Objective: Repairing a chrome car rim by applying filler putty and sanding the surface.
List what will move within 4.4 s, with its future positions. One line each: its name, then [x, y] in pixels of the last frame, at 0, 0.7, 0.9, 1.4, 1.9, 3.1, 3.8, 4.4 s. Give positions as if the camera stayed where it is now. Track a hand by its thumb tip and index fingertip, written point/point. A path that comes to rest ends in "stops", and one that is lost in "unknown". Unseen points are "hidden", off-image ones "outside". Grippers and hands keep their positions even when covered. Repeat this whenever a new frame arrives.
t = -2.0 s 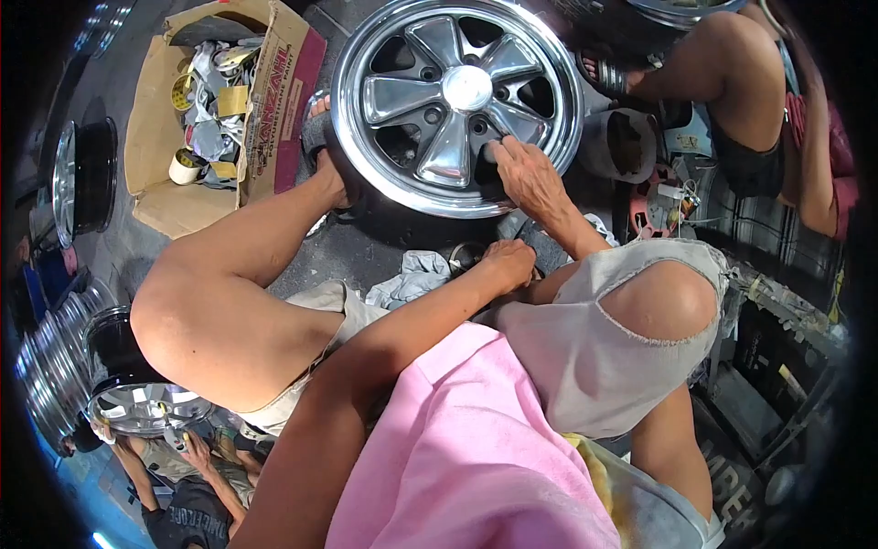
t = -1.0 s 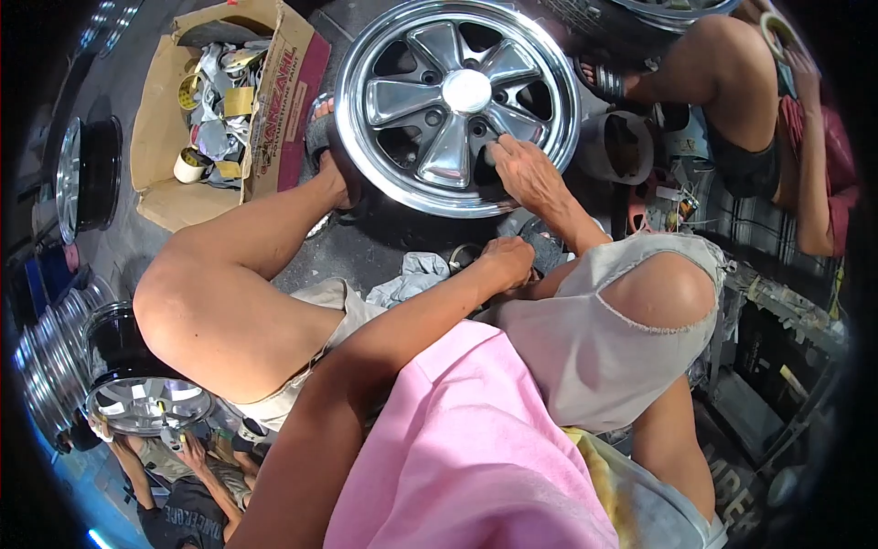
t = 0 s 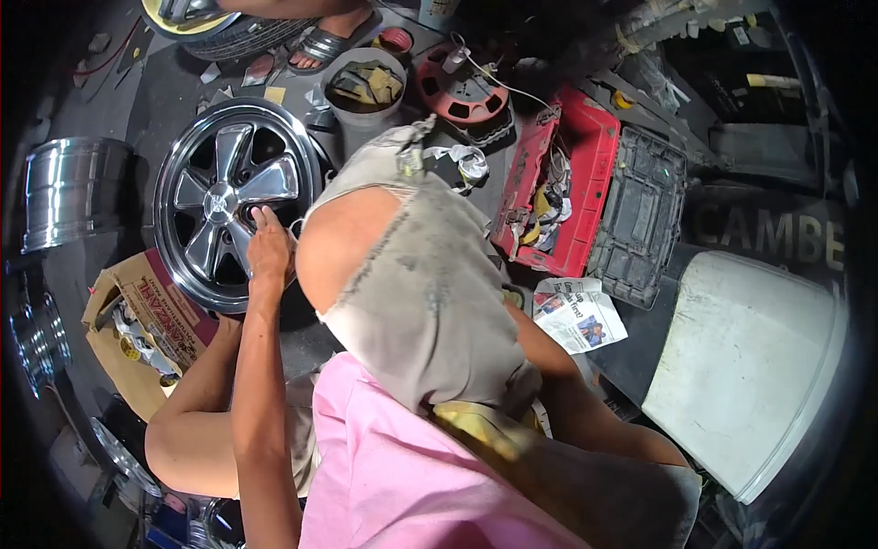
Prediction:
white and yellow rag: [464, 165] [452, 159] [458, 165] [398, 193] [362, 194] [358, 216] [389, 214] [315, 193]
left hand: [288, 232]/[267, 210] [309, 249]/[300, 230] [322, 246]/[319, 232] [396, 220]/[391, 187] [354, 187]/[368, 187] [386, 235]/[385, 216] [393, 209]/[389, 213] [366, 205]/[384, 206]
right hand: [437, 232]/[440, 211] [467, 180]/[477, 157] [472, 172]/[475, 171] [475, 154]/[473, 153] [521, 163]/[515, 161] [331, 188]/[338, 196] [375, 175]/[377, 185] [310, 192]/[310, 182]

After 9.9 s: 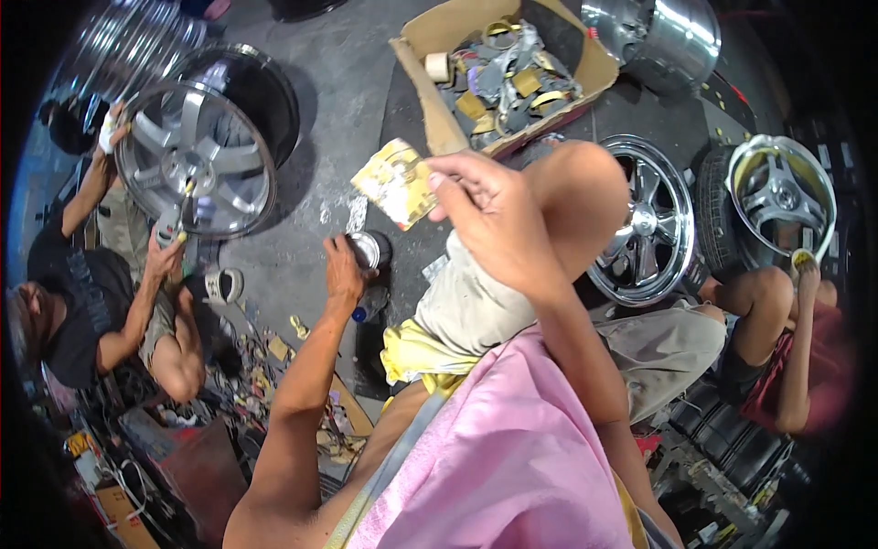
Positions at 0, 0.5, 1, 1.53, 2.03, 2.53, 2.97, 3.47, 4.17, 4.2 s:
yellow cardboard mixing card: [398, 183] [433, 171] [424, 170] [389, 170] [420, 126] [453, 47] [609, 9] [749, 245] [669, 345] [669, 347]
left hand: [372, 274]/[345, 241] [370, 259]/[329, 242] [356, 254]/[328, 241] [303, 395]/[311, 398] [387, 366]/[388, 369] [399, 358]/[391, 358] [406, 353]/[398, 355] [370, 335]/[379, 339] [665, 314]/[663, 313] [666, 314]/[664, 313]
right hand: [436, 181]/[426, 174] [479, 174]/[464, 157] [457, 167]/[446, 153] [411, 162]/[410, 152] [441, 123]/[436, 109] [476, 52]/[476, 47] [640, 46]/[621, 44] [756, 270]/[753, 249] [674, 376]/[679, 365] [674, 377]/[680, 367]

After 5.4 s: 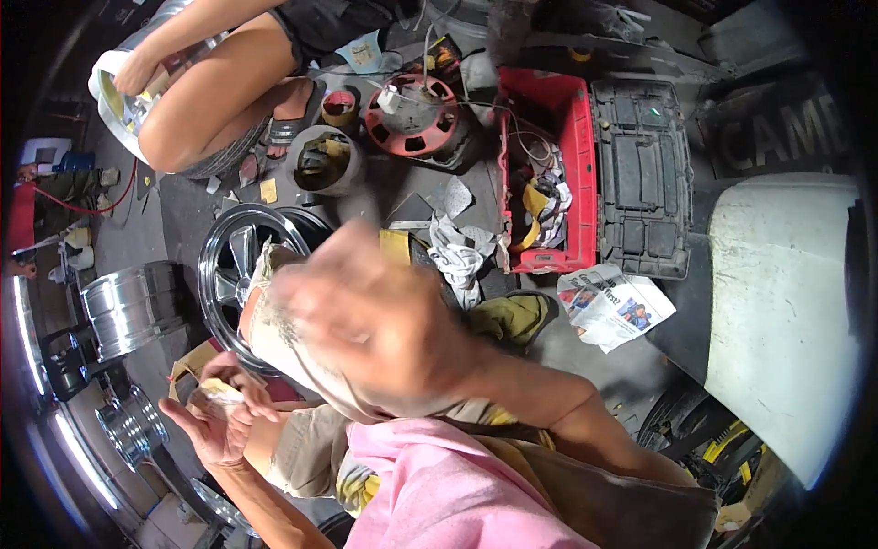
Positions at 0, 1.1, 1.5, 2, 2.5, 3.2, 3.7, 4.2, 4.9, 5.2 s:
yellow cardboard mixing card: [215, 399] [193, 367] [180, 376] [180, 383] [191, 394] hidden hidden hidden [134, 359] [118, 408]
steel cutter blade: hidden hidden hidden hidden hidden hidden hidden hidden [205, 172] [80, 356]
small tube of red hardener: hidden hidden hidden hidden hidden hidden hidden hidden [199, 223] [111, 377]
left hand: [155, 399]/[208, 353] [171, 360]/[190, 352] [163, 376]/[181, 365] [164, 380]/[182, 374] [179, 389]/[193, 386] [186, 408]/[201, 406] [184, 419]/[199, 420] [186, 397]/[200, 399] [168, 383]/[147, 327] [157, 435]/[95, 394]
right hand: [311, 314]/[289, 288] [437, 224]/[438, 213] [384, 164]/[390, 158] [377, 199]/[379, 207] [418, 177]/[420, 161] [379, 126]/[386, 110] [361, 144]/[369, 127] [383, 138]/[385, 123] [200, 235]/[206, 207] [96, 386]/[121, 368]

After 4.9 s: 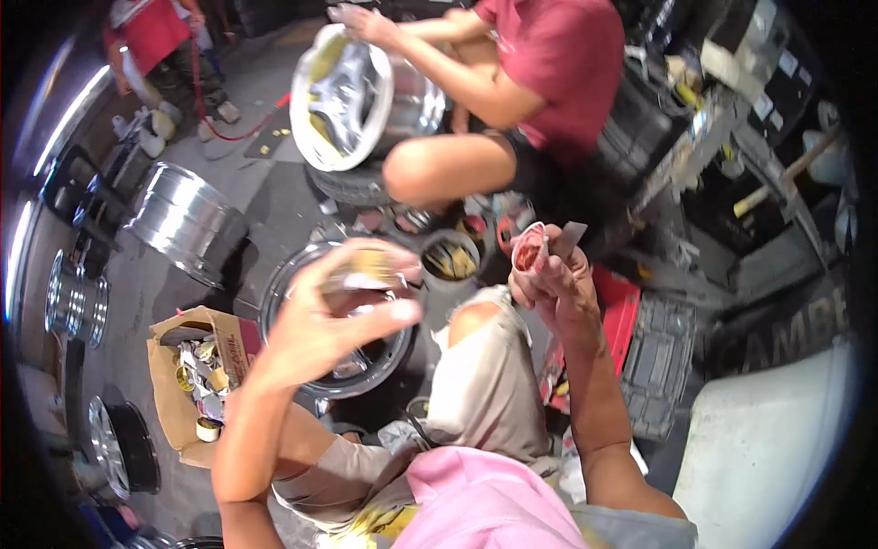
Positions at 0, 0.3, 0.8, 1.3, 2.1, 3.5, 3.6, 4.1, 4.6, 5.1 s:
yellow cardboard mixing card: [368, 270] [327, 285] [254, 287] [233, 260] [253, 266] [416, 312] hidden hidden hidden [341, 297]
steel cutter blade: [571, 236] [435, 223] [353, 231] [352, 252] [301, 247] [451, 207] [499, 197] [563, 210] [513, 189] [379, 286]
small tube of red hardener: [530, 248] [408, 262] [311, 254] [259, 234] [283, 238] [435, 307] [458, 324] [476, 329] hidden hidden
left hand: [419, 312]/[407, 263] [384, 340]/[359, 252] [310, 286]/[277, 245] [276, 250]/[253, 226] [299, 251]/[273, 225] [437, 328]/[429, 298] [460, 340]/[449, 317] [489, 332]/[481, 336] [487, 296]/[479, 323] [287, 246]/[366, 258]
right hand: [556, 258]/[520, 242] [440, 254]/[380, 265] [339, 253]/[333, 245] [370, 255]/[362, 245] [321, 254]/[311, 238] [486, 201]/[470, 195] [539, 194]/[525, 185] [597, 210]/[589, 201] [532, 205]/[534, 196] [386, 277]/[386, 266]

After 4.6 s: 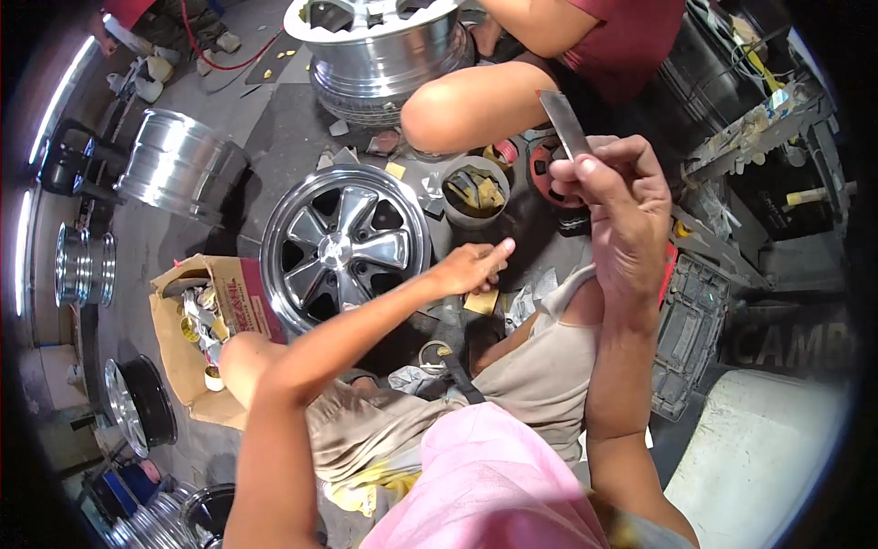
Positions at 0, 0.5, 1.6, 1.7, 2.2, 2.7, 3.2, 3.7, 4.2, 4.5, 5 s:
yellow cardboard mixing card: hidden [329, 262] [291, 264] [294, 265] [291, 274] [287, 282] [289, 265] [298, 260] [303, 251] [295, 262] [298, 264]
steel cutter blade: [567, 128] [376, 250] [342, 240] [346, 245] [340, 260] [331, 256] [337, 255] [330, 272] [339, 264] [350, 251] [343, 270]
left hand: [511, 243]/[499, 270] [256, 202]/[360, 209] [279, 236]/[299, 247] [280, 237]/[303, 249] [281, 243]/[306, 260] [279, 252]/[303, 263] [280, 239]/[304, 246] [290, 236]/[309, 245] [299, 231]/[312, 235] [289, 242]/[310, 237] [291, 245]/[310, 238]
right hand: [592, 154]/[594, 141] [385, 240]/[385, 223] [377, 263]/[338, 227] [374, 263]/[337, 235] [368, 267]/[336, 253] [366, 263]/[323, 247] [367, 259]/[331, 245] [351, 277]/[332, 267] [352, 273]/[349, 260] [373, 263]/[353, 245] [374, 276]/[338, 258]

